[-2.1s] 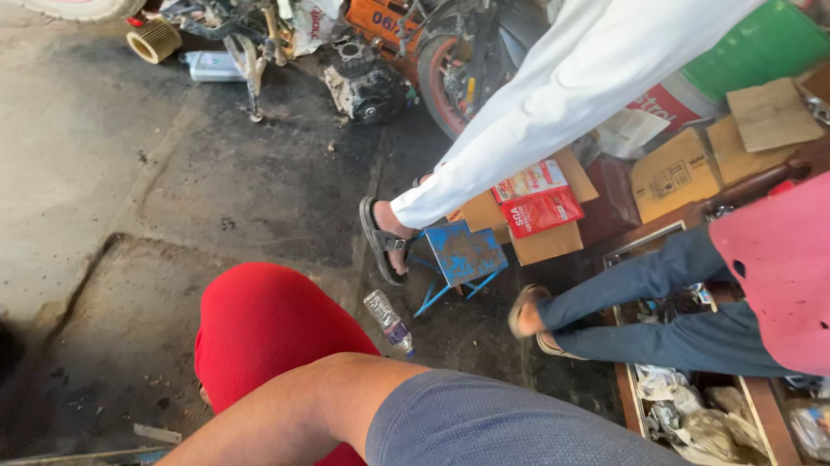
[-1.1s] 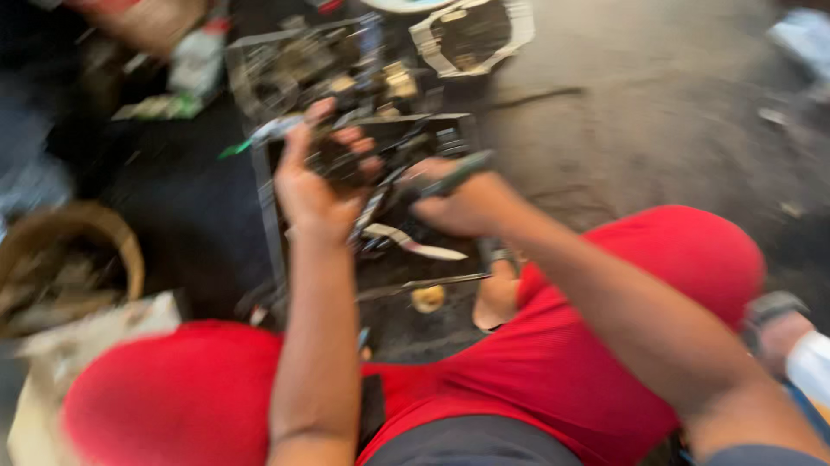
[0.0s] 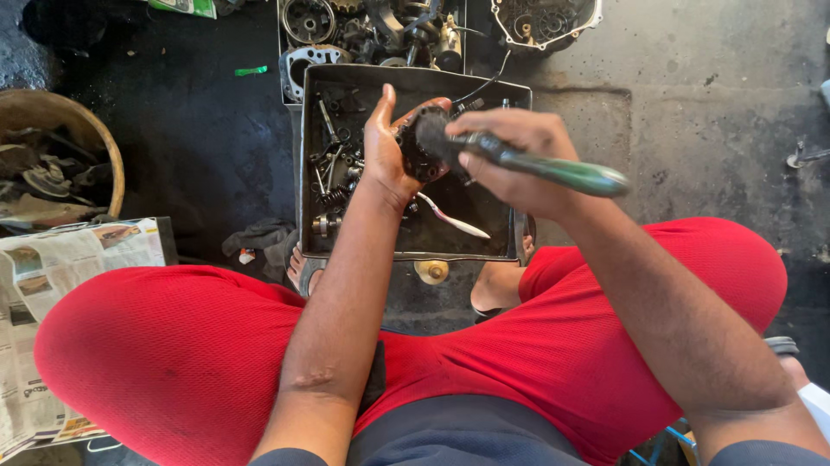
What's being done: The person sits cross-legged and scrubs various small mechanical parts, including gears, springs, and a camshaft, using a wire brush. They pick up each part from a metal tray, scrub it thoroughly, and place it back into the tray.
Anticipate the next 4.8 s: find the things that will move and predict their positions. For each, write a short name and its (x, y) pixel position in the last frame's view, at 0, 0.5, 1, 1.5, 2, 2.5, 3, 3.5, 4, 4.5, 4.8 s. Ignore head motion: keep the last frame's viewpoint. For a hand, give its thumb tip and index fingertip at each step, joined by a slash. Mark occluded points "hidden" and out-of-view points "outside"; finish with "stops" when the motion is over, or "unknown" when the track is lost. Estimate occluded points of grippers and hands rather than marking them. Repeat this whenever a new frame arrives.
green-handled cleaning brush: (512, 157) (501, 141) (465, 177) (484, 149) (475, 163) (478, 184) (480, 168) (480, 163) (509, 132) (477, 164) (481, 159)
small metal oil pump with gear: (420, 145) (420, 154) (406, 123) (402, 125) (408, 117) (387, 111) (384, 117) (384, 118) (410, 132) (387, 105) (372, 114)
left hand: (383, 78)/(445, 95) (391, 76)/(436, 105) (368, 73)/(427, 81) (369, 73)/(425, 77) (365, 71)/(419, 74) (353, 67)/(403, 69) (357, 68)/(401, 76) (370, 44)/(380, 67) (383, 59)/(406, 83) (335, 56)/(376, 55) (326, 55)/(378, 52)
right hand: (459, 158)/(448, 131) (455, 139)/(452, 110) (428, 167)/(423, 138) (438, 149)/(434, 122) (435, 151)/(431, 123) (439, 175)/(430, 152) (442, 171)/(428, 153) (451, 173)/(441, 156) (453, 137)/(453, 112) (448, 173)/(445, 150) (453, 178)/(447, 157)

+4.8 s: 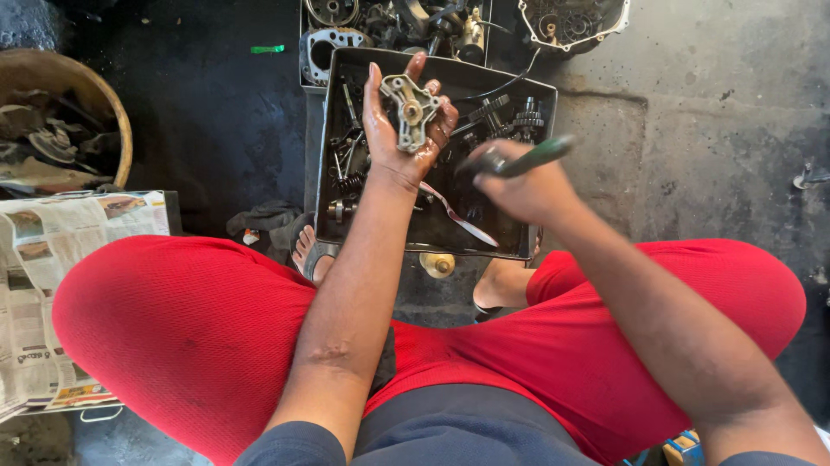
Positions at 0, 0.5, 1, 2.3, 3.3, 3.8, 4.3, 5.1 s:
green-handled cleaning brush: (511, 163) (499, 156) (520, 130) (558, 117) hidden hidden hidden (497, 187)
small metal oil pump with gear: (410, 110) (437, 125) (444, 127) (466, 129) hidden hidden (464, 100) (432, 176)
pink and white toothbrush: (456, 217) (456, 217) (456, 217) (456, 217) (456, 217) hidden hidden (507, 187)
left hand: (369, 46)/(423, 48) (423, 56)/(454, 81) (417, 67)/(455, 85) (442, 79)/(479, 66) unknown
right hand: (481, 180)/(476, 159) (467, 146)/(468, 119) (474, 134)/(477, 111) (497, 110)/(508, 90) unknown

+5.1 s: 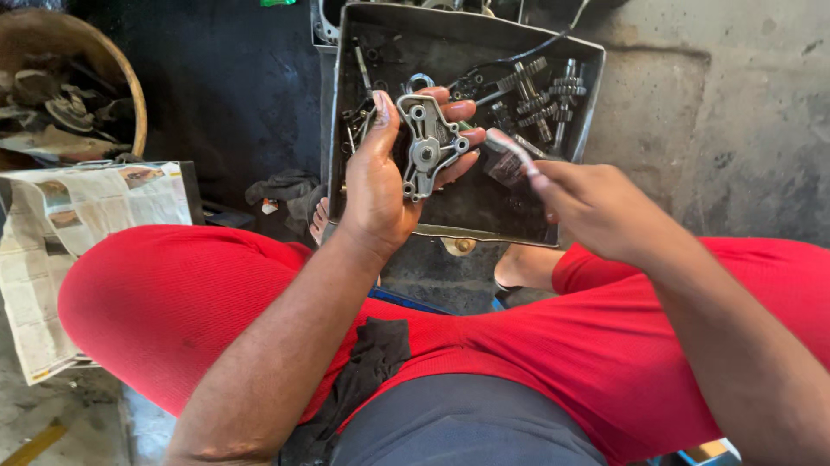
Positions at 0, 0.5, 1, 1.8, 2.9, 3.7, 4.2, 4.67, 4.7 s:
small metal oil pump with gear: (429, 145) (449, 158) (453, 197) (448, 206) (472, 230) (470, 204) (473, 201) (481, 193) (479, 192)
pink and white toothbrush: (521, 158) (477, 180) (510, 194) (528, 188) (536, 208) (515, 213) (516, 217) (525, 202) (530, 198)
left hand: (363, 108)/(429, 102) (381, 108)/(452, 112) (434, 118)/(493, 155) (440, 118)/(497, 175) (486, 159)/(514, 213) (453, 128)/(500, 164) (446, 121)/(497, 153) (465, 125)/(510, 158) (464, 124)/(509, 156)
right hand: (538, 185)/(526, 179) (490, 199)/(497, 191) (539, 194)/(541, 189) (556, 187)/(560, 182) (567, 204)/(569, 194) (533, 202)/(548, 194) (546, 201)/(557, 198) (551, 188)/(563, 189) (553, 186)/(564, 188)

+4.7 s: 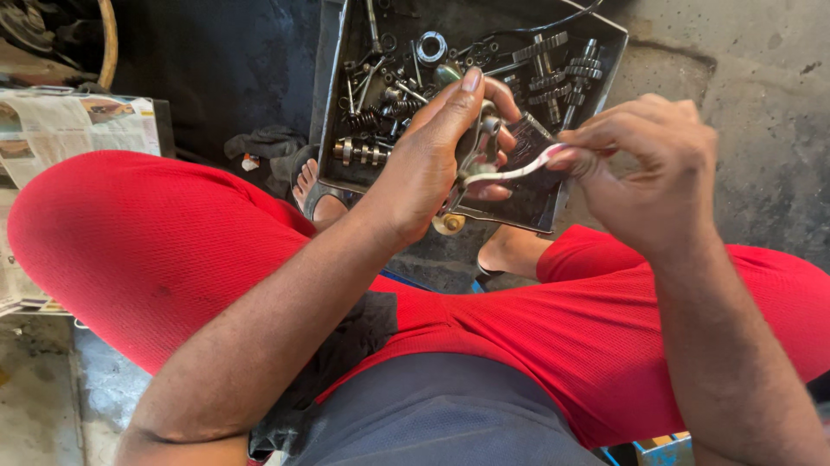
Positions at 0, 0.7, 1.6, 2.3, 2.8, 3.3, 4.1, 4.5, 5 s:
green-handled cleaning brush: (523, 131) (523, 131) (523, 131) hidden hidden hidden (570, 110) (534, 118) (605, 169)
small metal oil pump with gear: (475, 155) (452, 128) (436, 119) hidden hidden hidden (410, 142) (451, 138) (458, 141)
pink and white toothbrush: (525, 170) (492, 171) (449, 187) hidden hidden hidden (498, 151) stops
left hand: (468, 75)/(511, 120) (394, 53)/(453, 66) (360, 49)/(414, 57) outside/(534, 13) unknown
right hand: (552, 159)/(563, 162) (521, 162)/(528, 168) (475, 247)/(465, 185) (517, 182)/(500, 109) unknown

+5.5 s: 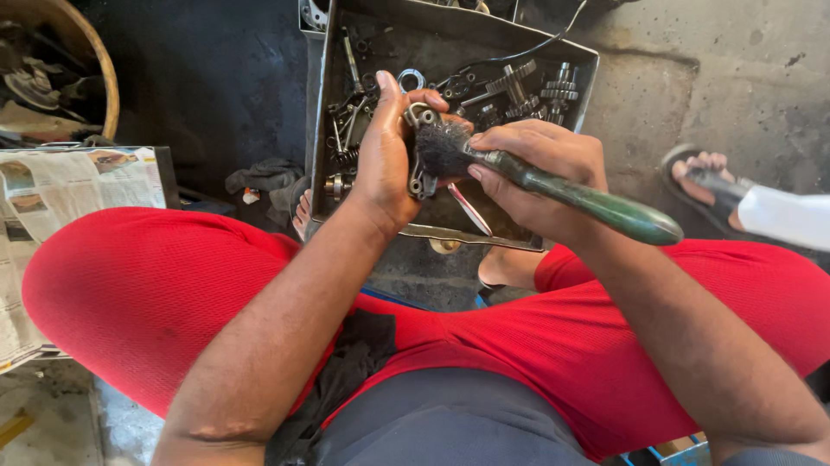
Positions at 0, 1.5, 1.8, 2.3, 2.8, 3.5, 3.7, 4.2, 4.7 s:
green-handled cleaning brush: (538, 183) (552, 189) (562, 192) (523, 232) (656, 106) (623, 125) (598, 135) (620, 138) (633, 126)
small metal oil pump with gear: (424, 149) (447, 131) (449, 130) (457, 142) (434, 155) (419, 79) (421, 68) (442, 69) (449, 81)
left hand: (371, 70)/(436, 101) (414, 70)/(463, 86) (426, 67)/(482, 91) (438, 86)/(484, 116) (408, 24)/(470, 115) outside/(472, 33) outside/(473, 26) outside/(493, 35) outside/(494, 44)
right hand: (462, 188)/(463, 160) (484, 162)/(499, 131) (487, 177)/(496, 145) (464, 183)/(457, 158) (520, 113)/(539, 61) (481, 117)/(492, 64) (487, 118)/(500, 64) (494, 112)/(511, 54) (482, 131)/(490, 78)

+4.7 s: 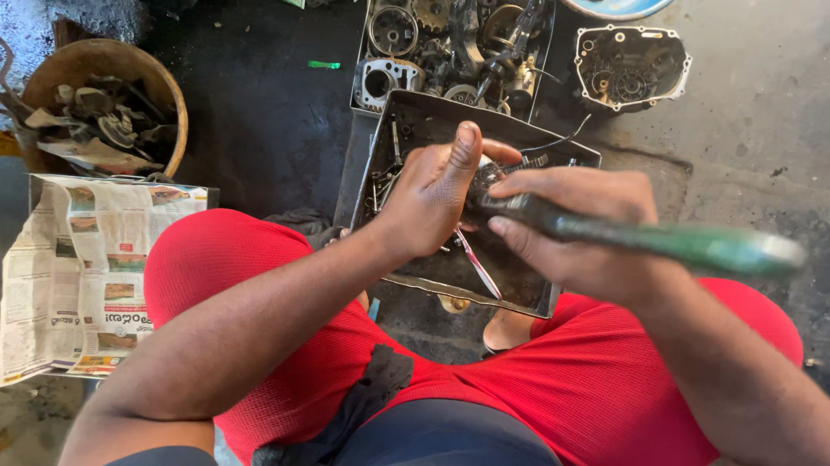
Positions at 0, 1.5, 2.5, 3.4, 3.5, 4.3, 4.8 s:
green-handled cleaning brush: (610, 233) (569, 239) (566, 248) (538, 255) (558, 247) (599, 213) (508, 242)
small metal oil pump with gear: (482, 179) (438, 166) (440, 179) (442, 170) (445, 164) (441, 176) (446, 184)
left hand: (461, 110)/(516, 154) (394, 67)/(450, 129) (394, 70)/(440, 138) (381, 64)/(436, 127) (379, 63)/(435, 124) (414, 77)/(447, 131) (448, 141)/(443, 153)
right hand: (505, 218)/(514, 184) (470, 234)/(472, 210) (503, 229)/(512, 198) (471, 233)/(474, 206) (477, 222)/(482, 199) (506, 206)/(513, 173) (495, 257)/(492, 234)

